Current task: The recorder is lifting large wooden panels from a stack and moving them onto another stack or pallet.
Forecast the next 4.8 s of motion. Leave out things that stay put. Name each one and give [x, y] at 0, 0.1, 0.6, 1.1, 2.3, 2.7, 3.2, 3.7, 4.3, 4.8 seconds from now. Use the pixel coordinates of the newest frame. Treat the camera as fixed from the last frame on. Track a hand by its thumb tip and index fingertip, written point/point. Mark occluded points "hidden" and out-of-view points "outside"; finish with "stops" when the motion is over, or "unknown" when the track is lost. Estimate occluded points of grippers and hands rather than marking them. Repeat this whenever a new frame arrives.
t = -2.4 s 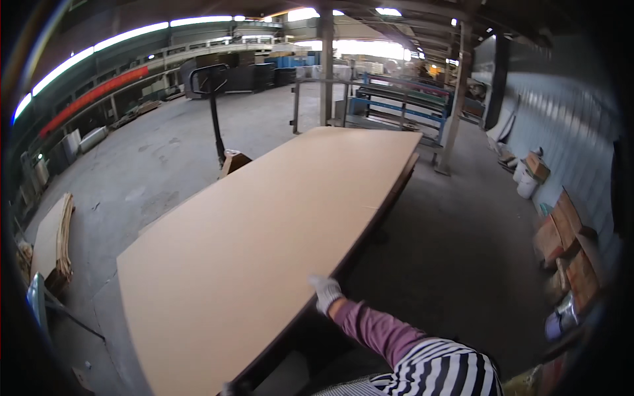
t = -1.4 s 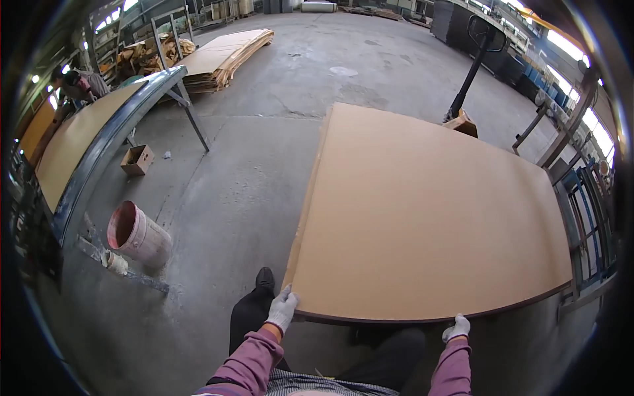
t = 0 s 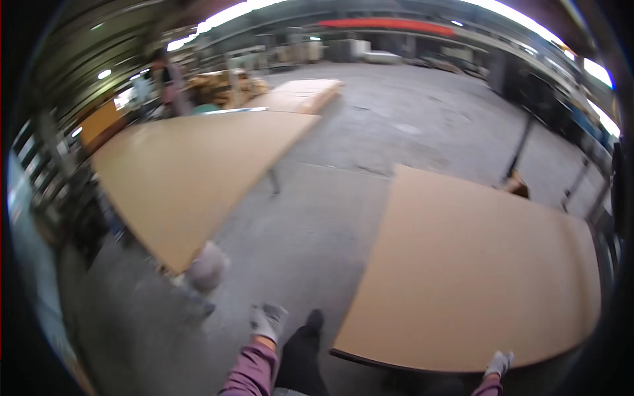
large tan wooden panel: [188, 173] [188, 173] [250, 204] [451, 244] [467, 278] [458, 268] [478, 288] stops
large tan wooden panel: hidden hidden [123, 163] [123, 163] [123, 163] [123, 163] [123, 163] [123, 163] [190, 196] [312, 206]
left hand: [255, 305]/[264, 306] [159, 292]/[170, 293] [201, 270]/[216, 263] unknown
right hand: [501, 352]/[504, 350] [486, 339]/[489, 337] [344, 301]/[331, 306] unknown

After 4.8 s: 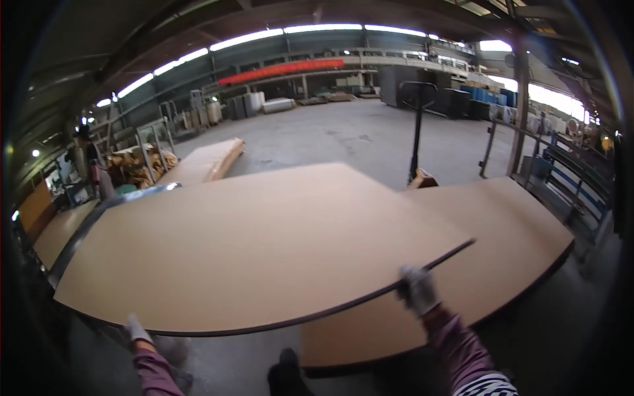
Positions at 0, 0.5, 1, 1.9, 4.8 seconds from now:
large tan wooden panel: [253, 247] [388, 263] [427, 267] [423, 260] hidden
large tan wooden panel: hidden [100, 236] [100, 236] [100, 236] [412, 278]
left hand: [130, 312]/[132, 314] [166, 337]/[174, 335] [305, 350]/[308, 350] [309, 355]/[307, 356] [245, 360]/[260, 358]
right hand: [407, 268]/[407, 286] [536, 259]/[534, 259] [458, 325]/[456, 325] [454, 342]/[454, 337] [451, 333]/[450, 331]

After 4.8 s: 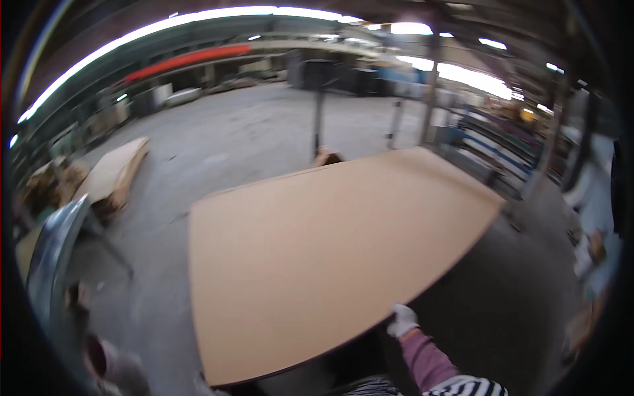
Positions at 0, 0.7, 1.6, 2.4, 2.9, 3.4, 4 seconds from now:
large tan wooden panel: [332, 257] [327, 244] [322, 236] [322, 236] [322, 236] [322, 236] hidden
large tan wooden panel: hidden hidden hidden [47, 302] [124, 274] [304, 215] [334, 255]
left hand: [199, 376]/[212, 370] [248, 361]/[240, 353] [225, 360]/[222, 358] [87, 367]/[91, 362] [76, 354]/[81, 352] unknown
right hand: [391, 303]/[388, 302] [399, 295]/[399, 298] [346, 317]/[347, 317] [370, 314]/[373, 319] [241, 294]/[239, 306] [476, 198]/[471, 198] [417, 294]/[414, 295]

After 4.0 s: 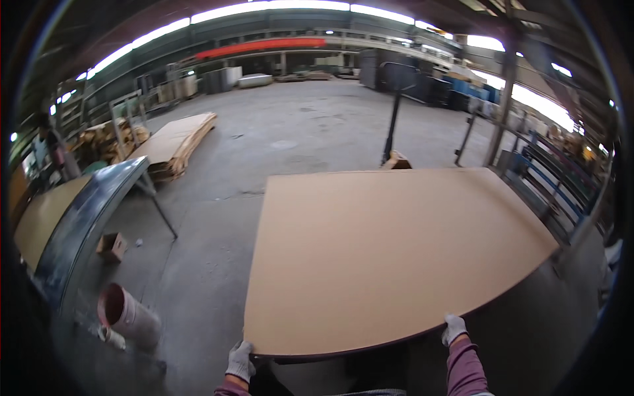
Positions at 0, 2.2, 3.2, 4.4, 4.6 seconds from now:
large tan wooden panel: [386, 257] [329, 257] [329, 257] hidden hidden
large tan wooden panel: [45, 218] [80, 253] [349, 212] [383, 246] [362, 242]
left hand: [251, 342]/[254, 336] [90, 318]/[93, 316] unknown
right hand: [449, 313]/[446, 313] [373, 330]/[376, 334] [536, 200]/[528, 206] [444, 313]/[440, 316] [440, 309]/[436, 314]

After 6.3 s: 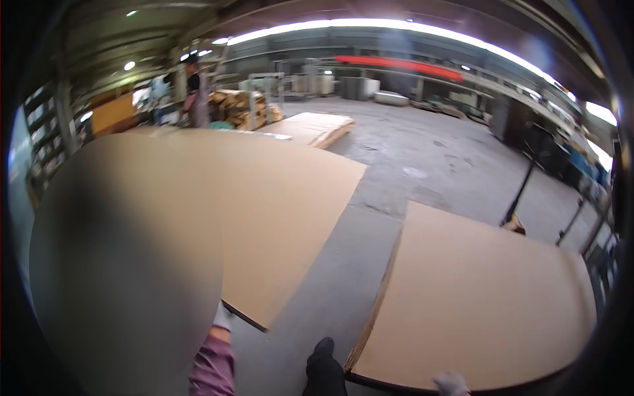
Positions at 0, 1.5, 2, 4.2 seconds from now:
large tan wooden panel: [233, 208] [512, 316] [503, 299] [520, 303]
large tan wooden panel: hidden [189, 149] [189, 149] [311, 227]
left hand: [217, 283]/[223, 280] [323, 349]/[326, 348] [346, 340]/[342, 340] [224, 274]/[248, 263]
right hand: [433, 375]/[432, 381] [475, 387]/[476, 386] [491, 381]/[486, 383] [436, 308]/[423, 312]

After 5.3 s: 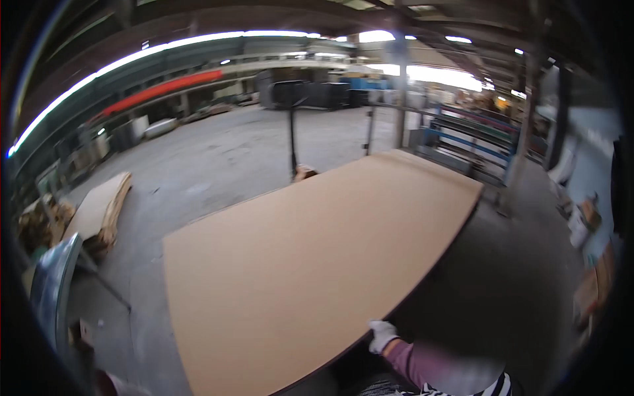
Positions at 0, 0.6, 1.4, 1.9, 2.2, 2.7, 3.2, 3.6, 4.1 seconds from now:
large tan wooden panel: [317, 267] [292, 264] [269, 280] [265, 283] [265, 283] [265, 283] [265, 283] [265, 283] hidden
large tan wooden panel: hidden hidden hidden hidden hidden [88, 306] [254, 237] [294, 246] [302, 263]
left hand: outside [235, 385]/[233, 379] [235, 381]/[234, 376] unknown
right hand: [368, 325]/[367, 324] [385, 293]/[385, 299] [316, 343]/[322, 346] [314, 340]/[321, 342] [322, 333]/[329, 334] [201, 372]/[199, 367] [358, 222]/[353, 228] [411, 221]/[405, 226] [383, 292]/[382, 293]

